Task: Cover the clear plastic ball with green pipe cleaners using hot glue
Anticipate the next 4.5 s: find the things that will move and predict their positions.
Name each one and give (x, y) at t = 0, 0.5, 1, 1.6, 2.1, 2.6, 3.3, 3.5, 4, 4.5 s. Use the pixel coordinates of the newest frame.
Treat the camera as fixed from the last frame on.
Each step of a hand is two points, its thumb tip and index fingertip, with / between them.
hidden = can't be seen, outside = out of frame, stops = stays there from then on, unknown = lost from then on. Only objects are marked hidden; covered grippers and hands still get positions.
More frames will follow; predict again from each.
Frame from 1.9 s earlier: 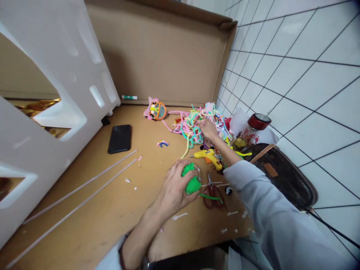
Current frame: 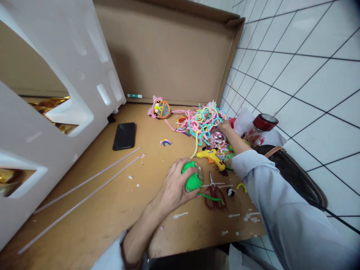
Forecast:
pile of multicolored pipe cleaners: (204, 124) (204, 124) (204, 124) (214, 124) (218, 132) stops
short green pipe cleaner: hidden (249, 99) (187, 125) (186, 115) (186, 99) (214, 182) (220, 174) (202, 163) (196, 155) (194, 159)
short green pipe cleaner: (210, 197) (210, 197) (210, 197) (210, 197) (210, 197) (210, 197) (214, 184) hidden hidden hidden
small white plastic piece: hidden (233, 106) (175, 136) (168, 141) stops

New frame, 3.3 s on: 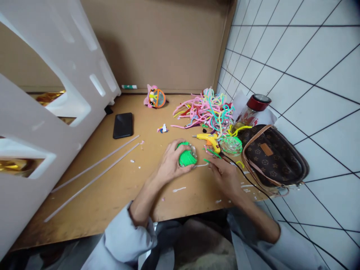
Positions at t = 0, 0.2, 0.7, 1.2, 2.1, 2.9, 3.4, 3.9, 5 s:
clear plastic ball wrapped in green pipe cleaners: (187, 155) (185, 155) (186, 157) (184, 154) (180, 151) stops
short green pipe cleaner: (213, 153) (196, 144) (191, 137) (188, 140) (198, 136) (192, 143) (188, 148) (190, 146) (194, 146)
short green pipe cleaner: (208, 161) hidden hidden hidden (195, 147) hidden hidden hidden (197, 156)
left hand: (194, 166)/(191, 151) (192, 165)/(189, 151) (189, 154)/(189, 154) (192, 159)/(188, 151) (187, 157)/(181, 144) (185, 151)/(182, 145) (186, 154)/(183, 146) stops
right hand: (211, 163)/(204, 162) (199, 147)/(196, 147) (194, 138)/(192, 139) (194, 141)/(193, 140) (194, 138)/(197, 141) (191, 154)/(189, 159) (193, 149)/(190, 152) (193, 147)/(189, 149) (192, 146)/(193, 148)

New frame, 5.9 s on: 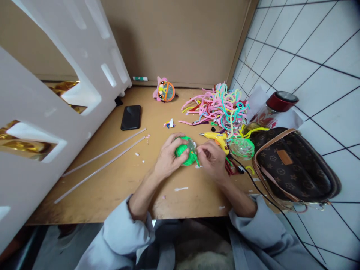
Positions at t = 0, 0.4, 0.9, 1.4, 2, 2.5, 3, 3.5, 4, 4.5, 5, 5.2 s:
short green pipe cleaner: (195, 155) (195, 155) (198, 149) hidden hidden (197, 154) (196, 156) (212, 140) (205, 137) (201, 141) (195, 147) (194, 148)
left hand: (189, 150)/(189, 146) (185, 146)/(185, 142) (187, 148)/(187, 143) (189, 150)/(189, 145) (190, 151)/(189, 146) (188, 150)/(187, 145) (187, 149)/(187, 145) (193, 158)/(189, 144) stops
right hand: (201, 148)/(199, 155) (200, 148)/(196, 142) (195, 150)/(192, 149) (194, 151)/(193, 155) (197, 151)/(194, 156) (205, 145)/(204, 152) (197, 152)/(188, 153) (208, 142)/(210, 144) (206, 144)/(204, 141) (205, 147)/(199, 147) (203, 151)/(195, 152) (202, 152)/(193, 153)

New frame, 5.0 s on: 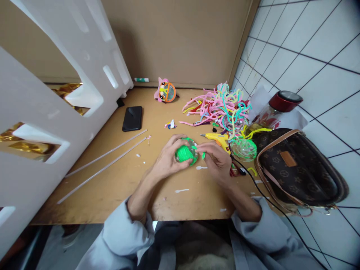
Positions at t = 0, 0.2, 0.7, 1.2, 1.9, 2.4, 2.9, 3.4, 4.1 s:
left hand: (192, 160)/(190, 148) (192, 160)/(187, 144) (192, 160)/(188, 145) (192, 160)/(189, 146) (193, 161)/(191, 149) (197, 170)/(190, 145) (188, 162)/(189, 143) (193, 169)/(189, 146) (188, 166)/(189, 146)
right hand: (203, 152)/(195, 153) (202, 154)/(194, 155) (199, 156)/(190, 156) (197, 156)/(189, 157) (196, 156)/(189, 156) (197, 154)/(191, 155) (200, 152)/(193, 151) (188, 166)/(189, 156) (198, 154)/(192, 155)

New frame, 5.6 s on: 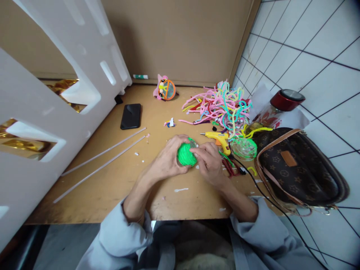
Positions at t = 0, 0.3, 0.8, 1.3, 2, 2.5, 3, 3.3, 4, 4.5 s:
yellow hot glue gun: (218, 138) (218, 138) (218, 138) (218, 138) (218, 138) (218, 138) (218, 138) (216, 136) (217, 134) (214, 129)
left hand: (189, 165)/(192, 144) (189, 166)/(192, 147) (196, 169)/(191, 145) (192, 162)/(191, 145) (191, 162)/(193, 145) (191, 164)/(194, 145) (192, 163)/(191, 145) (189, 160)/(187, 140) (188, 158)/(186, 139) (185, 155)/(181, 136)
right hand: (198, 153)/(188, 152) (198, 154)/(187, 152) (195, 153)/(192, 143) (193, 155)/(192, 149) (193, 149)/(193, 151) (192, 149)/(192, 151) (185, 157)/(187, 146) (213, 137)/(221, 137) (219, 138)/(226, 135) (214, 137)/(219, 133)

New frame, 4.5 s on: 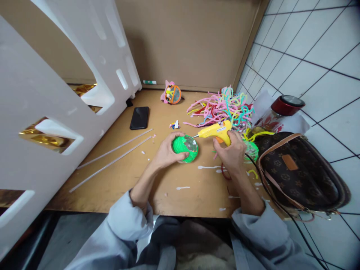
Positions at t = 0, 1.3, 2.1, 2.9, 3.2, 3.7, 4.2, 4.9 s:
yellow hot glue gun: (216, 131) (210, 134) (211, 134) (214, 132) (212, 137) stops
left hand: (188, 154)/(184, 137) (187, 156)/(187, 139) (188, 155)/(187, 139) (188, 157)/(187, 140) (191, 161)/(191, 142) (193, 162)/(195, 144) stops
right hand: (216, 138)/(221, 135) (213, 140)/(216, 140) (215, 141)/(216, 140) (216, 141)/(218, 139) (217, 144)/(216, 140) (194, 157)/(193, 151) (199, 153)/(196, 150) (198, 153)/(192, 152)

